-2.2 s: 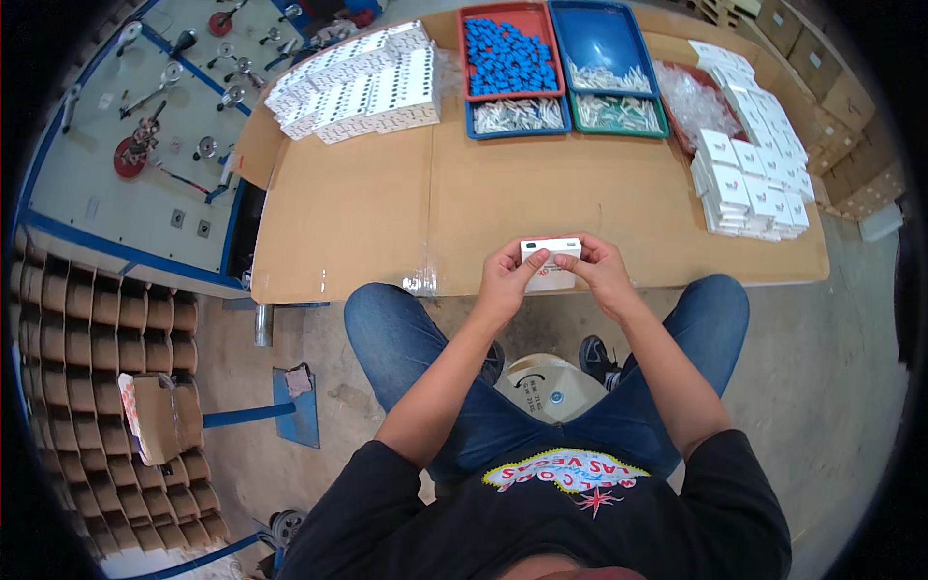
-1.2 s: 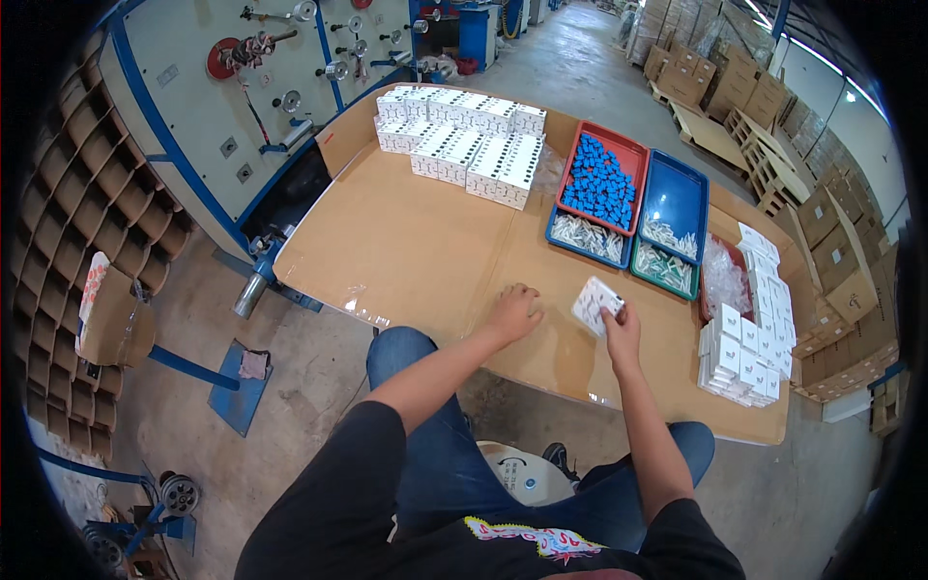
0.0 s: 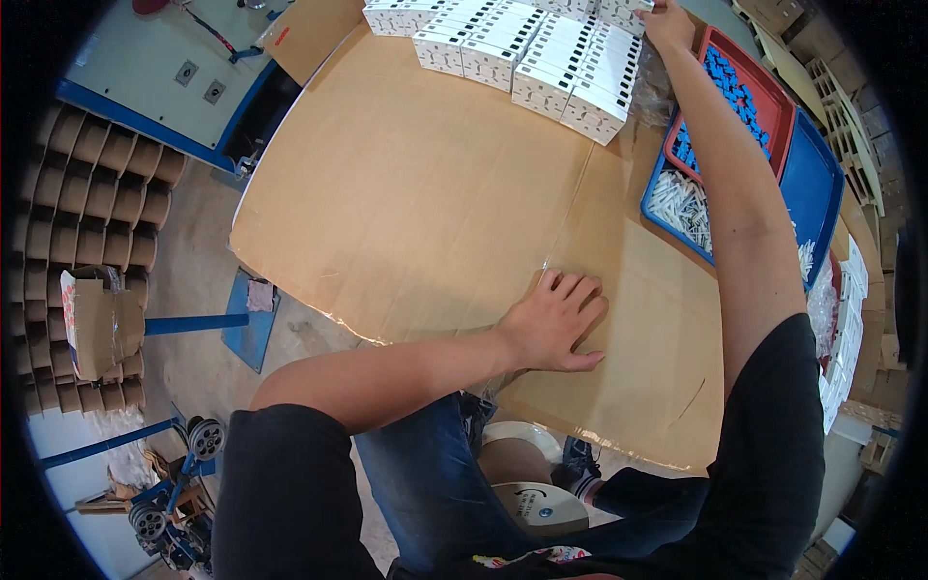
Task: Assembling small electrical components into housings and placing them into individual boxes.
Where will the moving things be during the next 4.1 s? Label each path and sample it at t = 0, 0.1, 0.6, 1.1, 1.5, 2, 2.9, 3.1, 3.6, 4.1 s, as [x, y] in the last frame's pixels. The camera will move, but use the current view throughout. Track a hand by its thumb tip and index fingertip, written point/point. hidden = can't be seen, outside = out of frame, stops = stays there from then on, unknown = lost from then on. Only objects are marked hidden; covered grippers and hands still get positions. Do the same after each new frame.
small white product box: [791, 417] [791, 417] [791, 417] [791, 417] [791, 417] [787, 418] [668, 455] [654, 448] [660, 468] [658, 469]
left hand: [600, 355]/[597, 305] [600, 354]/[596, 305] [591, 350]/[592, 300] [578, 324]/[585, 292] [575, 309]/[586, 287] [569, 299]/[579, 279] [663, 433]/[683, 401] [652, 415]/[670, 399] [663, 428]/[673, 427] [659, 433]/[668, 434]
right hand: [640, 11]/[655, 5] [637, 12]/[656, 5] [645, 114]/[640, 123] [748, 406]/[737, 419] [785, 424]/[757, 435] [782, 412]/[766, 416] [668, 442]/[652, 448] [660, 437]/[654, 435] [638, 466]/[675, 430] [644, 470]/[675, 432]

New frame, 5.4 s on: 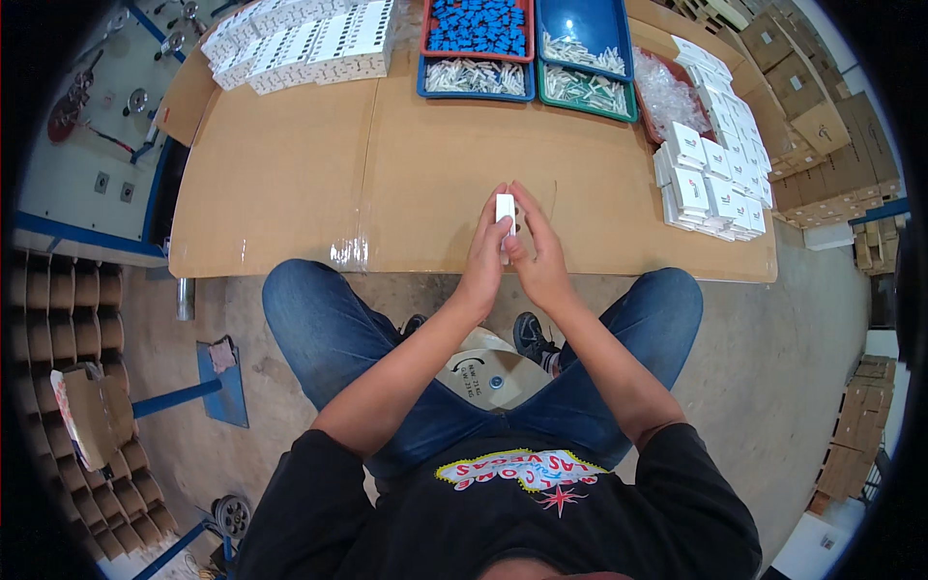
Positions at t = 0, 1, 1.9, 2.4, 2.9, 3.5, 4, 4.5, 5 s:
small white product box: [505, 220] [501, 229] [495, 220] [494, 219] [518, 233] [512, 239] [510, 246] [526, 241] [529, 226]
left hand: [500, 210]/[508, 194] [484, 208]/[495, 192] [492, 219]/[491, 192] [486, 217]/[481, 184] [541, 262]/[508, 189] [526, 259]/[504, 202] [520, 276]/[497, 206] [532, 273]/[495, 197] [536, 271]/[492, 177]
right hand: [503, 235]/[519, 187] [499, 235]/[507, 205] [507, 242]/[506, 205] [509, 238]/[504, 197] [524, 211]/[493, 216] [524, 226]/[492, 242] [519, 232]/[486, 257] [535, 242]/[524, 204] [576, 217]/[554, 205]

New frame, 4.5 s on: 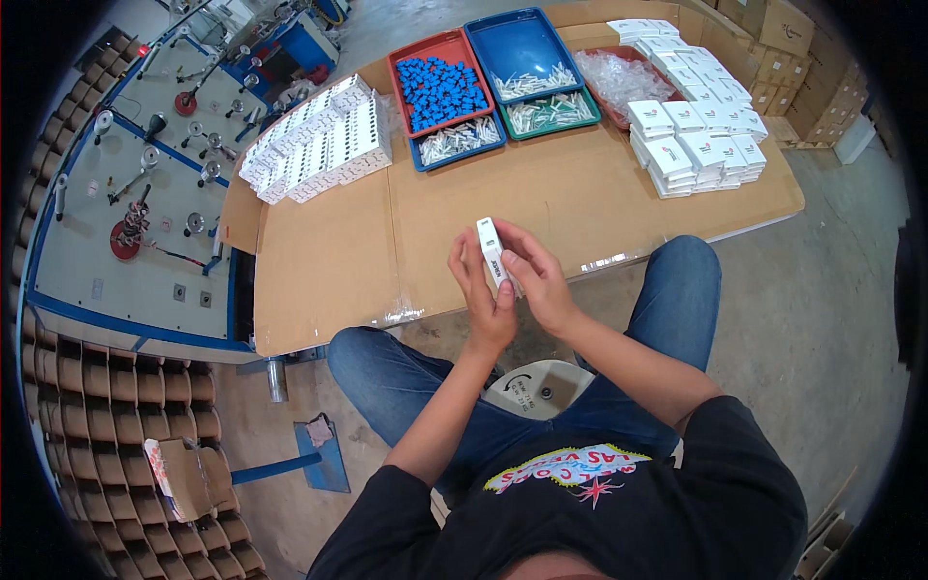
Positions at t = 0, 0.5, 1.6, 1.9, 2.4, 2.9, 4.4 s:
left hand: [509, 278]/[468, 231] [521, 278]/[460, 217] [486, 256]/[492, 229] [483, 243]/[516, 243] [474, 248]/[507, 242] [473, 251]/[502, 244] [499, 274]/[491, 240]
right hand: [505, 254]/[494, 229] [536, 223]/[520, 221] [498, 269]/[498, 227] [501, 278]/[495, 234] [487, 285]/[490, 237] [491, 278]/[486, 240] [510, 251]/[493, 273]

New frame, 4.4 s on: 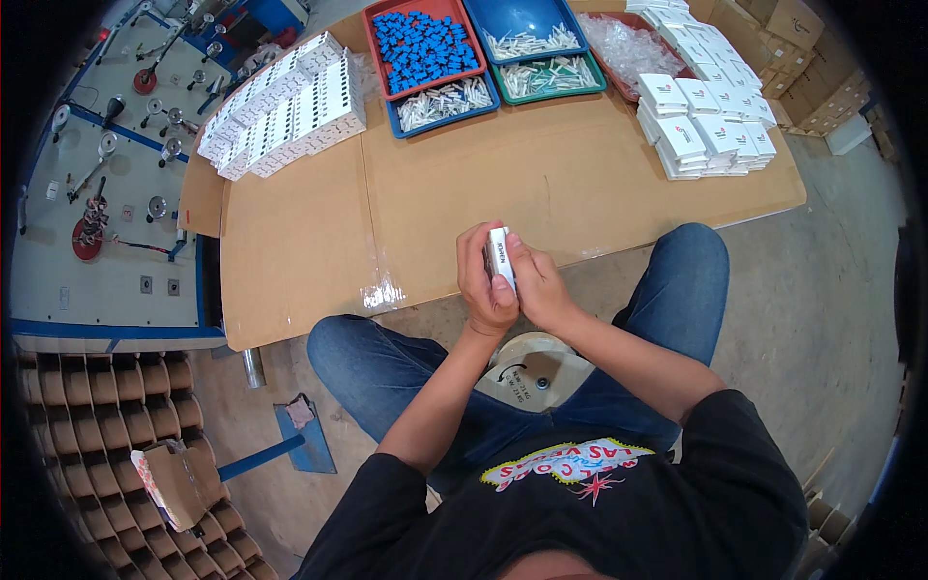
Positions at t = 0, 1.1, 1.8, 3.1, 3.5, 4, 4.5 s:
small white product box: [500, 258] [521, 240] [500, 229] [494, 234] [478, 238] [488, 235] [489, 236]
left hand: [503, 269]/[491, 225] [536, 278]/[489, 199] [516, 247]/[487, 204] [514, 251]/[476, 202] [464, 226]/[481, 221] [486, 228]/[493, 218] [486, 229]/[500, 224]
right hand: [513, 238]/[491, 262] [519, 232]/[511, 200] [506, 251]/[498, 204] [520, 232]/[507, 196] [502, 267]/[491, 229] [505, 264]/[499, 216] [505, 270]/[499, 224]

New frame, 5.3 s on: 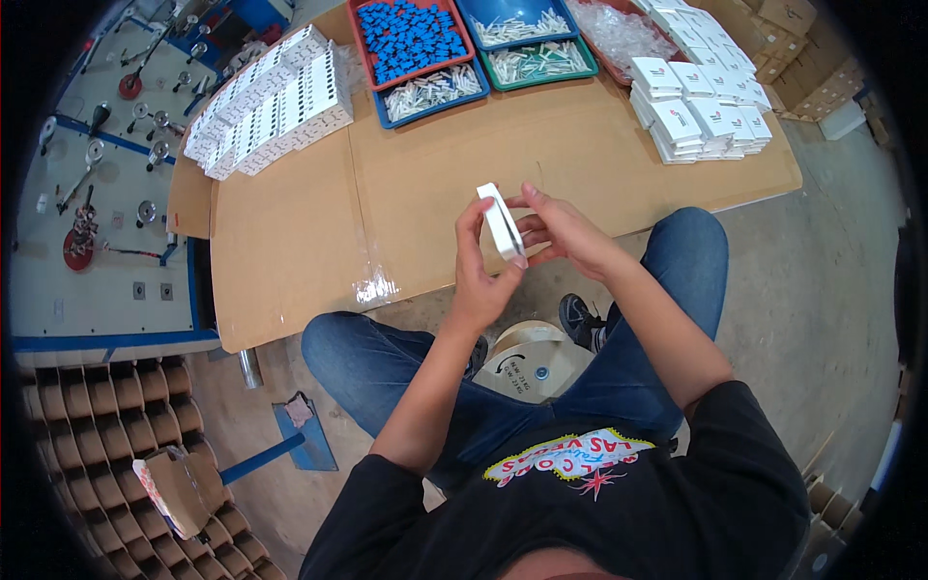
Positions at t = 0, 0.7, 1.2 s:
small white product box: [500, 223] [500, 248] [495, 252]
left hand: [521, 253]/[484, 197] [549, 287]/[486, 197] [509, 268]/[484, 212]
right hand: [518, 200]/[506, 205] [495, 226]/[483, 223] [498, 228]/[481, 260]

